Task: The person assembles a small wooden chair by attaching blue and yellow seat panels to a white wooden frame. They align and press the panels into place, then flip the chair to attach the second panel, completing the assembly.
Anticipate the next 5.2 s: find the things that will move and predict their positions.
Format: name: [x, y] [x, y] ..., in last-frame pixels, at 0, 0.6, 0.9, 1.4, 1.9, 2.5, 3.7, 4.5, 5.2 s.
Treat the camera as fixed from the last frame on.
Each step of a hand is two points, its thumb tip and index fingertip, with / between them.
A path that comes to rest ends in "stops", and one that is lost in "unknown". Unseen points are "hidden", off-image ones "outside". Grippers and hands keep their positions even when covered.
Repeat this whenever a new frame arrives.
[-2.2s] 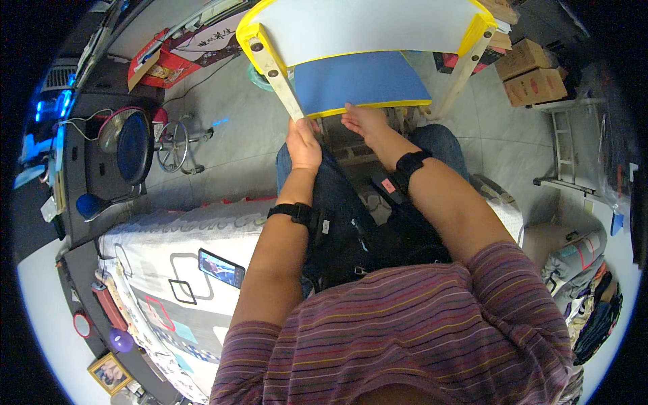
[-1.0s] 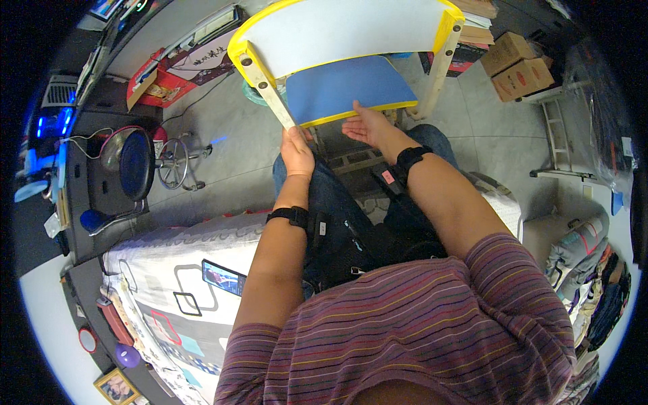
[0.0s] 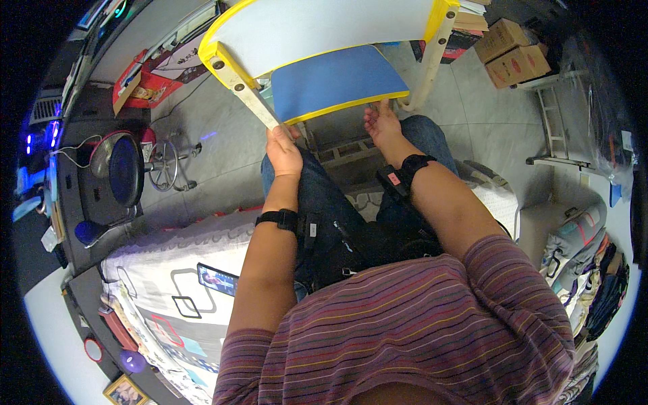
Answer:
small white chair with blue and yellow panels: [336, 83] [334, 82] [335, 81] [337, 81] [334, 82] [330, 85] [328, 81] [325, 87] [323, 87]
left hand: [275, 126]/[288, 128] [278, 124]/[289, 127] [280, 122]/[291, 127] [283, 121]/[292, 127] [283, 121]/[292, 128] [285, 120]/[295, 127] [296, 115]/[298, 121] [294, 118]/[297, 120] [298, 113]/[300, 119]
right hand: [385, 98]/[373, 102] [379, 108]/[373, 108] [388, 91]/[380, 93] [381, 86]/[371, 99] [345, 127]/[348, 96] [329, 116]/[331, 88] [349, 102]/[346, 84] [347, 104]/[342, 75] [347, 104]/[334, 85]

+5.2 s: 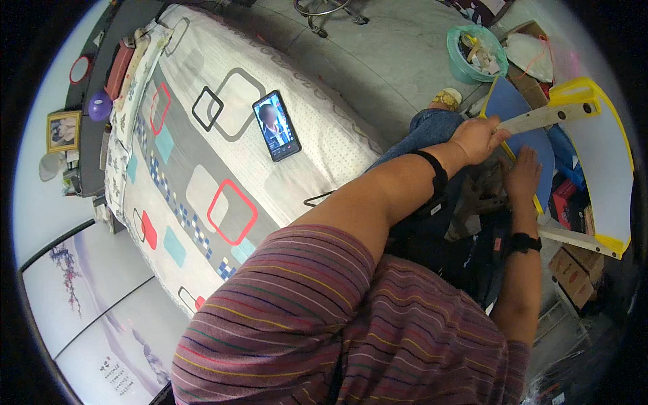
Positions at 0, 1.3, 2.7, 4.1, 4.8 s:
small white chair with blue and yellow panels: [523, 140] [526, 146] [526, 138] [527, 136] [533, 149]
left hand: [506, 133]/[494, 131] [492, 127]/[484, 129] [507, 135]/[495, 134] [500, 130]/[494, 134] [491, 119]/[483, 133]
right hand: [509, 160]/[520, 143] [499, 131]/[487, 135] [497, 142]/[500, 142] [490, 131]/[492, 128] [490, 152]/[495, 129]

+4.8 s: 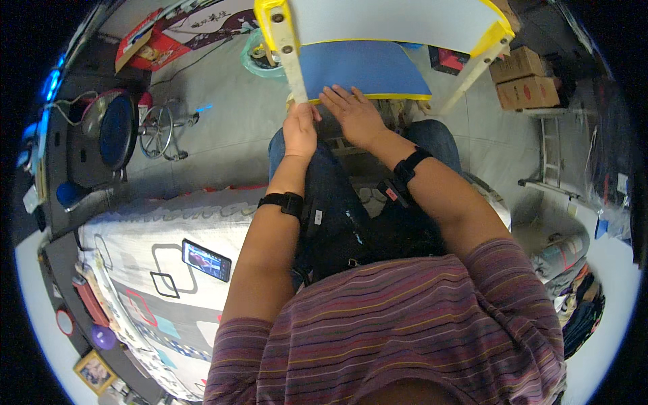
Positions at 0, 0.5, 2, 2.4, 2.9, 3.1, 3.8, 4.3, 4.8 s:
left hand: [303, 102]/[314, 114] [296, 101]/[311, 114] [315, 94]/[322, 107] [314, 94]/[322, 105] [294, 100]/[306, 111] [296, 103]/[307, 113] [292, 102]/[305, 112] stops
right hand: [340, 114]/[324, 96] [347, 108]/[348, 91] [391, 91]/[388, 78] [393, 88]/[389, 73] [374, 88]/[364, 102] [376, 86]/[365, 100] [409, 97]/[390, 97] stops

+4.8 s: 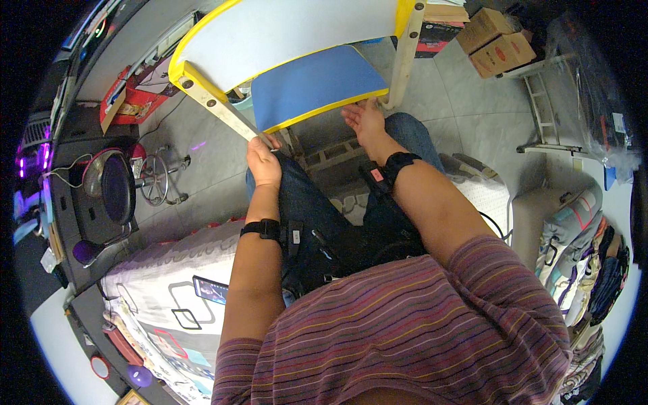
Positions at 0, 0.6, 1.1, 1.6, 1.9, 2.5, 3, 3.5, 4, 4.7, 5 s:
small white chair with blue and yellow panels: [316, 87] [313, 86] [310, 86] [301, 88] [306, 85] [310, 84] [313, 84] [312, 87] [308, 78] [298, 66] [295, 70]
left hand: [251, 136]/[270, 141] [255, 135]/[273, 140] [262, 131]/[279, 137] [274, 120]/[282, 126] [277, 122]/[283, 126] [266, 126]/[278, 134] [264, 130]/[278, 138] [264, 130]/[278, 139] [254, 120]/[272, 128] [220, 95]/[243, 90] [252, 93]/[252, 94]
right hand: [372, 94]/[351, 99] [334, 113]/[335, 126] [329, 95]/[327, 99] [343, 80]/[343, 92] [340, 91]/[339, 104] [332, 90]/[329, 111] [323, 91]/[319, 116] [408, 85]/[419, 87] [368, 61]/[383, 73] [329, 44]/[347, 56] [302, 40]/[321, 54]

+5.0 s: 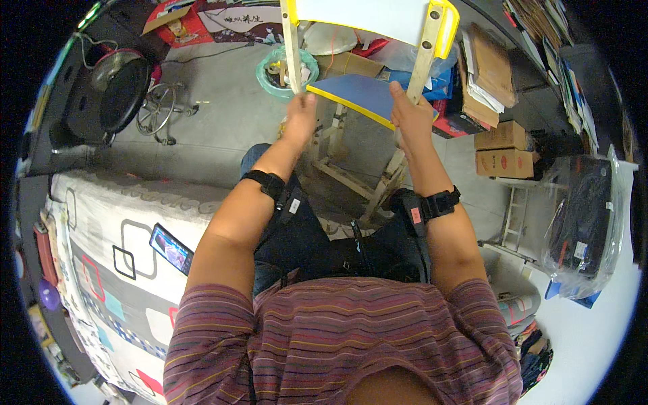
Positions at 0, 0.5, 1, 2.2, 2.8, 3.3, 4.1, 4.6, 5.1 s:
small white chair with blue and yellow panels: [362, 99] [354, 106] [359, 101] [382, 106] [381, 106] [362, 102] [355, 95] [364, 106] [384, 111]
left hand: [314, 93]/[307, 92] [400, 173]/[390, 148] [384, 139]/[370, 119] [379, 126]/[373, 120] [376, 121]/[367, 114] [381, 130]/[368, 118] [390, 139]/[382, 128] [382, 133]/[373, 119] [372, 129]/[366, 124]
right hand: [391, 85]/[394, 103] [388, 87]/[395, 105] [369, 79]/[373, 97] [392, 135]/[391, 117] [378, 126]/[391, 121] [381, 129]/[394, 122] [351, 120]/[370, 106] [382, 133]/[382, 117] [380, 143]/[383, 126]

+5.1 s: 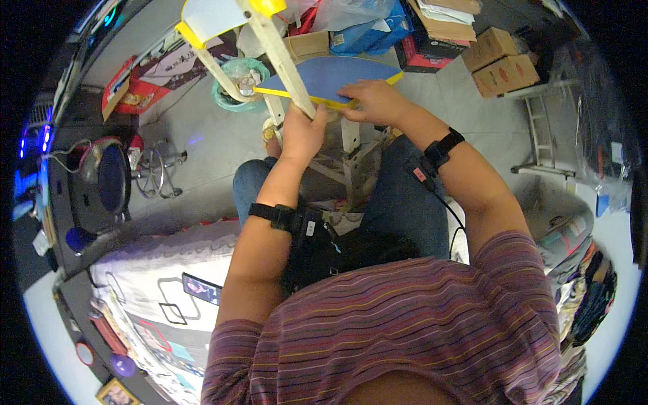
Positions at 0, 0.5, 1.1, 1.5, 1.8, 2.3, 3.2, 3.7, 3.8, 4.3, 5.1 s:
small white chair with blue and yellow panels: [329, 81] [334, 80] [329, 80] [342, 70] [347, 43] outside [283, 126] [312, 125] [321, 123] [344, 136] [341, 146]
left hand: [322, 106]/[315, 104] [309, 110]/[306, 105] [303, 112]/[295, 113] [303, 105]/[295, 106] [283, 86]/[277, 90] [100, 166]/[110, 176] [254, 221]/[265, 213] [286, 199]/[302, 196] [289, 195]/[307, 194] [290, 208]/[301, 209] [320, 213]/[313, 208]
right hand: [343, 114]/[341, 95] [353, 96]/[349, 85] [388, 63]/[370, 68] [397, 65]/[387, 69] [417, 39]/[407, 39] unknown

